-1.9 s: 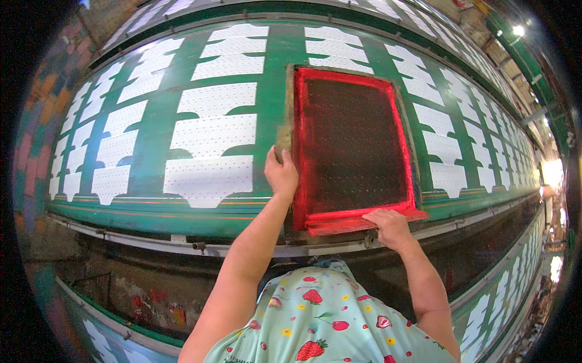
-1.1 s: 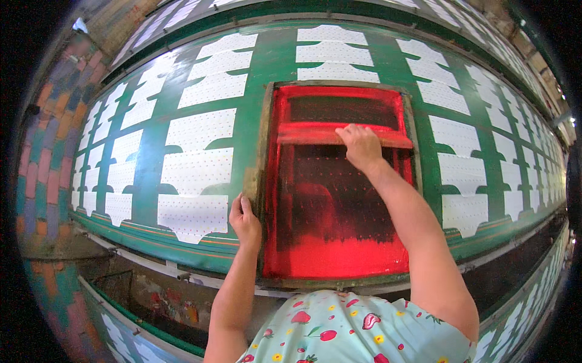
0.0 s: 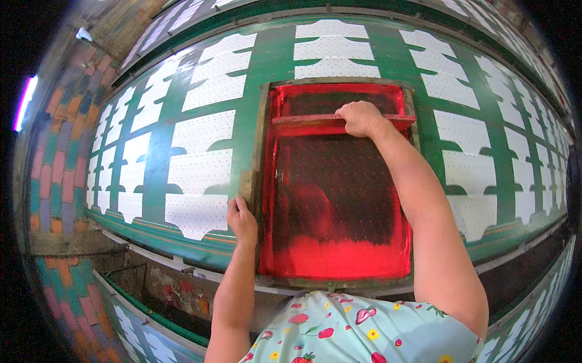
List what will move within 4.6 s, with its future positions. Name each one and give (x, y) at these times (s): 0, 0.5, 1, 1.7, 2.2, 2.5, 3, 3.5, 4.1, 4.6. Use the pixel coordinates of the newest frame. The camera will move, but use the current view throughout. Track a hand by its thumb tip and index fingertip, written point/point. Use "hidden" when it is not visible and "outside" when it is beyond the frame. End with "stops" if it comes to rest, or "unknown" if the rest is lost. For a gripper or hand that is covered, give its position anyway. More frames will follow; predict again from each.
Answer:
red-edged screen printing frame: (338, 177) (338, 179) (342, 181) (412, 175) (466, 180) (466, 180) (466, 178) (470, 187) (468, 180) (459, 173)
ink-covered red squeegee: (344, 122) (344, 235) (341, 273) (397, 259) (458, 260) (457, 258) (472, 251) (473, 254) (471, 160) (463, 105)
left hand: (238, 197)/(244, 199) (246, 184)/(247, 191) (262, 187)/(253, 181) (320, 176)/(308, 167) (410, 195)/(397, 188) (420, 195)/(407, 189) (419, 192)/(403, 189) (427, 188)/(410, 181) (418, 192)/(404, 188) (409, 198)/(399, 198)
right hand: (352, 123)/(341, 121) (351, 239)/(340, 231) (340, 281)/(348, 261) (454, 237)/(458, 226) (494, 237)/(496, 227) (487, 254)/(493, 238) (476, 256)/(471, 247) (479, 258)/(473, 249) (474, 165)/(467, 157) (466, 107)/(456, 100)

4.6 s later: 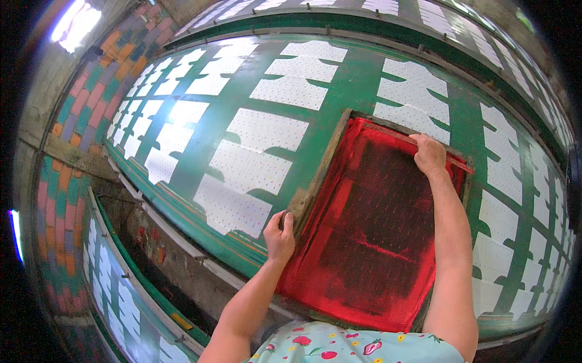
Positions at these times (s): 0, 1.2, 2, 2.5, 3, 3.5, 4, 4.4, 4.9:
red-edged screen printing frame: (375, 218) (388, 227) (445, 245) (484, 265) (481, 265) (483, 270) (485, 272) (485, 265) (483, 258)
ink-covered red squeegee: (420, 145) (354, 305) (393, 316) (449, 333) (448, 331) (468, 325) (468, 323) (495, 253) (505, 196)
left hand: (289, 214)/(287, 212) (310, 212)/(301, 205) (365, 219)/(357, 207) (436, 266)/(430, 258) (441, 267)/(433, 259) (448, 263)/(433, 254) (445, 261)/(437, 253) (439, 266)/(433, 259) (430, 270)/(425, 267)
right hand: (423, 148)/(412, 137) (346, 311)/(346, 298) (452, 311)/(461, 302) (484, 319)/(490, 312) (466, 344)/(475, 333) (469, 330)/(466, 322) (471, 326)/(472, 316) (496, 255)/(495, 246) (507, 199)/(503, 190)

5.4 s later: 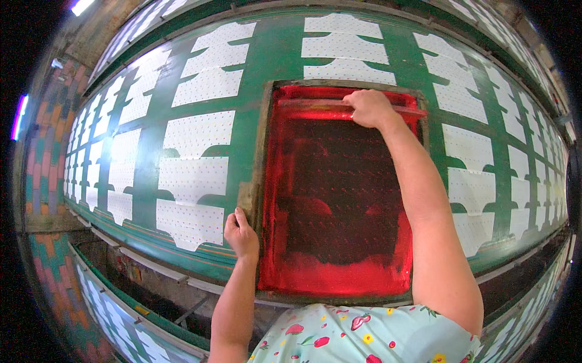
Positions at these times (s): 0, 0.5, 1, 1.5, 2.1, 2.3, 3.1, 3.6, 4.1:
red-edged screen printing frame: (342, 186) (346, 188) (349, 196) (367, 202) (462, 202) (468, 201) (468, 200) (468, 207) (466, 201)
ink-covered red squeegee: (352, 108) (351, 221) (341, 287) (347, 277) (446, 277) (455, 275) (465, 269) (466, 270) (475, 210)
left hand: (237, 208)/(244, 218) (247, 195)/(247, 204) (263, 197)/(254, 190) (264, 183)/(254, 171) (401, 213)/(391, 206) (413, 214)/(403, 207) (419, 206)/(404, 204) (416, 201)/(403, 196) (413, 209)/(402, 203)
right hand: (356, 111)/(350, 108) (356, 227)/(344, 217) (335, 293)/(333, 280) (423, 260)/(428, 247) (485, 248)/(485, 241) (490, 249)/(491, 241) (467, 274)/(463, 266) (468, 273)/(465, 264) (475, 211)/(471, 204)

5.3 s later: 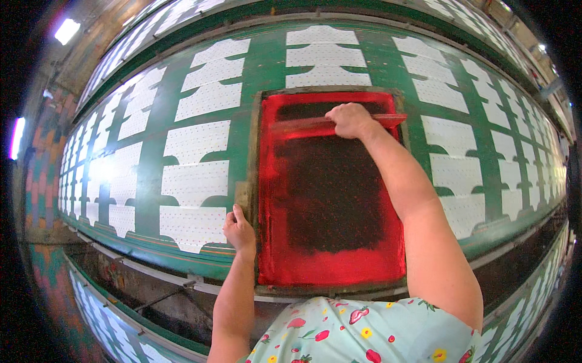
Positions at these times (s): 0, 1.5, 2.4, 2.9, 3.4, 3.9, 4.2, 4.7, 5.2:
red-edged screen printing frame: (331, 184) (361, 193) (457, 182) (452, 183) (459, 185) (459, 184) (456, 183) (451, 179) (449, 181)
ink-covered red squeegee: (338, 123) (352, 271) (455, 257) (461, 256) (467, 249) (464, 222) (460, 169) (450, 114) (450, 117)
left hand: (235, 204)/(241, 215) (264, 185)/(254, 178) (411, 201)/(400, 197) (406, 198)/(392, 198) (409, 190)/(396, 186) (407, 194)/(395, 189) (404, 199)/(395, 194) (400, 205)/(392, 203) (400, 204)/(392, 205)
right hand: (339, 125)/(331, 122) (414, 247)/(423, 233) (488, 231)/(491, 221) (472, 260)/(469, 251) (473, 251)/(465, 245) (468, 225)/(463, 216) (463, 172)/(457, 165) (451, 115)/(443, 110) (455, 121)/(445, 116)

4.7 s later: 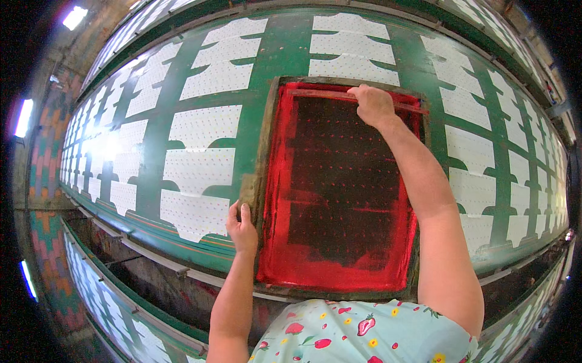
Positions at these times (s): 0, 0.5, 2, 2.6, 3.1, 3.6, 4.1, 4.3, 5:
red-edged screen printing frame: (346, 183) (343, 185) (380, 200) (467, 203) (466, 198) (469, 203) (472, 205) (471, 207) (465, 194)
ink-covered red squeegee: (361, 98) (358, 102) (353, 277) (449, 277) (451, 271) (467, 266) (467, 266) (472, 234) (473, 128)
left hand: (243, 203)/(244, 199) (242, 202)/(243, 201) (275, 179)/(266, 168) (408, 209)/(397, 202) (418, 209)/(409, 203) (422, 205)/(405, 203) (420, 203)/(407, 196) (420, 207)/(408, 200) (414, 217)/(405, 213)
right hand: (362, 99)/(352, 93) (363, 107)/(352, 101) (429, 261)/(432, 248) (487, 254)/(488, 245) (472, 282)/(477, 271) (470, 271)/(464, 263) (469, 269)/(467, 260) (473, 236)/(471, 226) (474, 129)/(467, 122)

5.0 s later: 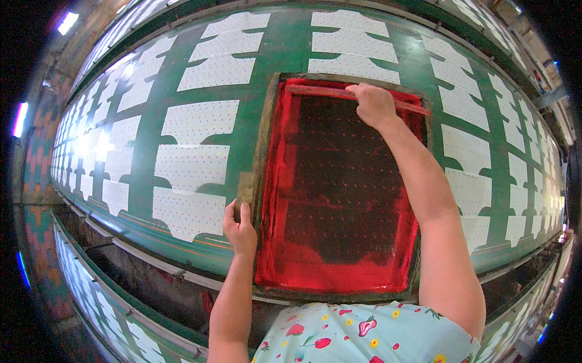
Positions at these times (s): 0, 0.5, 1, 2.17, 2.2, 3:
red-edged screen printing frame: (344, 181) (346, 183) (345, 189) (410, 201) (418, 201) (460, 202)
ink-covered red squeegee: (360, 96) (361, 102) (350, 219) (380, 283) (389, 282) (442, 275)
left hand: (244, 203)/(241, 199) (241, 200)/(240, 200) (248, 189)/(245, 190) (308, 189)/(298, 178) (322, 191)/(311, 180) (415, 211)/(404, 205)
right hand: (361, 98)/(350, 90) (362, 104)/(355, 100) (352, 224)/(342, 217) (439, 260)/(444, 248) (446, 259)/(450, 247) (478, 272)/(486, 258)

